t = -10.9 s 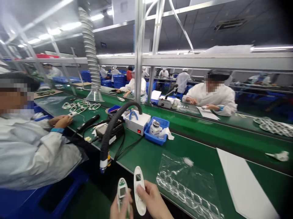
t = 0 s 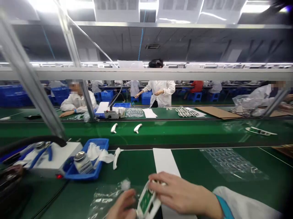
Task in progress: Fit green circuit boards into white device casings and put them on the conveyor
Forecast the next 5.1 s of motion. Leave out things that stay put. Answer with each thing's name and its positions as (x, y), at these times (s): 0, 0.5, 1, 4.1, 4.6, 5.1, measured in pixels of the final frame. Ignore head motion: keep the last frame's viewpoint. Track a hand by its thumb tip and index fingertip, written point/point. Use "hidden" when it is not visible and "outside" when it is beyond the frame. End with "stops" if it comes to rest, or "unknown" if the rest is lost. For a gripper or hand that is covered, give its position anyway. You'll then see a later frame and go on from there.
white casing with green circuit board: (146, 201) hidden hidden hidden hidden outside
white front cover with display window: (155, 206) outside hidden outside outside outside
right hand: (162, 195)/(152, 201) outside outside outside outside outside

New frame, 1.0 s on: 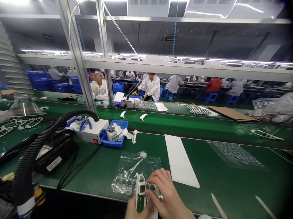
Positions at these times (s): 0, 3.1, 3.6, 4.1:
white front cover with display window: hidden (152, 200) (147, 200) (72, 216)
right hand: (150, 188)/(149, 188) (156, 184)/(158, 194) (148, 191)/(153, 193) (66, 211)/(67, 218)

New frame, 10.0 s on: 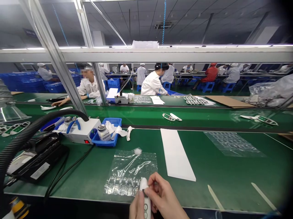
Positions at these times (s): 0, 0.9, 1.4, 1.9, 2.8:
white casing with green circuit board: (145, 198) (183, 117) (180, 113) stops
white casing with green circuit board: (168, 117) (168, 117) (159, 116) (152, 121) (122, 179)
white front cover with display window: (175, 117) (175, 117) (165, 112) (167, 128) (132, 184)
right hand: (144, 187)/(150, 190) (183, 116)/(182, 117) (165, 118)/(167, 117) (167, 126)/(164, 127) (126, 192)/(130, 201)

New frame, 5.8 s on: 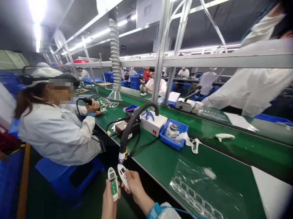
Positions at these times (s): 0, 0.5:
white casing with green circuit board: (113, 184) (113, 178)
left hand: (112, 179)/(119, 179) (110, 171)/(119, 178)

